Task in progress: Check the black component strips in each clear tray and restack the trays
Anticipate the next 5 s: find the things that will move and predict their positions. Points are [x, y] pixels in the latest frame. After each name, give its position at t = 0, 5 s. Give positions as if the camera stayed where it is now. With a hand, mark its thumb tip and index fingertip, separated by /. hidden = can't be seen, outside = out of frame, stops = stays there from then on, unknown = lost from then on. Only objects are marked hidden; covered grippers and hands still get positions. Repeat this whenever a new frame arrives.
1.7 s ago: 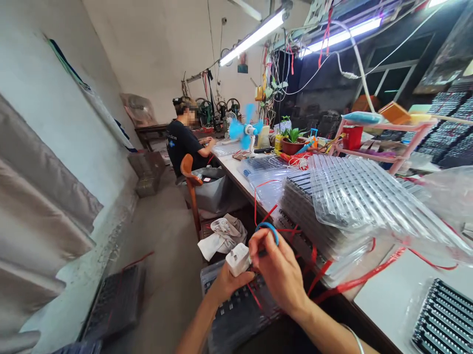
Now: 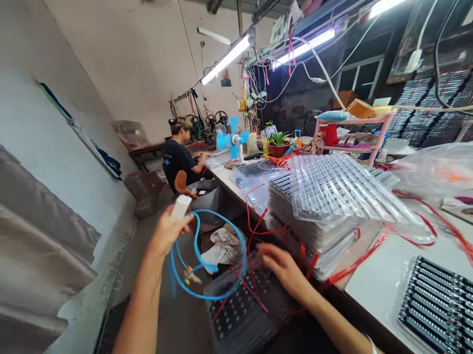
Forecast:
white charger with blue cable: [181, 208] [278, 156]

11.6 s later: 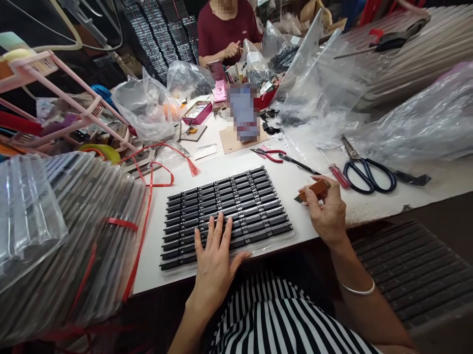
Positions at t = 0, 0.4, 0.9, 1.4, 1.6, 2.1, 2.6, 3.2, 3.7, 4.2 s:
clear tray of black strips: [223, 216] [223, 216] [223, 216] [219, 220] [221, 221] [216, 234] [210, 227] [215, 222] stops
orange utility knife: [313, 192] [313, 192] [317, 191] [312, 179] stops
clear ribbed tray lid: [26, 216] [26, 216] [26, 216] [26, 216] [26, 216] [26, 216] [26, 216] [26, 216] outside [208, 222]
left hand: [244, 247]/[231, 219] [246, 248]/[234, 217] [190, 252]/[179, 232] [180, 274]/[156, 249] [179, 272]/[157, 249] [171, 288]/[145, 263] [171, 283]/[146, 258] [160, 273]/[150, 247] [30, 264]/[19, 241] [124, 259]/[135, 245]
right hand: [305, 190]/[312, 177] [307, 190]/[313, 178] [307, 190]/[316, 175] [297, 212]/[295, 196] [280, 228]/[278, 207] [276, 259]/[276, 227] [273, 246]/[275, 219] unknown

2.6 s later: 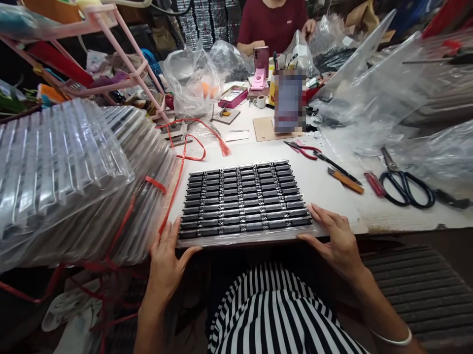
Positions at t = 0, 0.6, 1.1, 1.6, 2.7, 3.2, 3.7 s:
clear tray of black strips: [242, 203] [250, 198] [250, 198] [250, 198] [242, 198] [304, 244] [363, 284]
clear ribbed tray lid: [59, 172] [59, 172] [40, 176] [253, 193] [241, 194] [297, 238] [355, 279]
left hand: [197, 245]/[179, 218] [192, 233]/[183, 209] [105, 190]/[94, 169] [165, 212]/[170, 204] [190, 188]/[188, 180] unknown

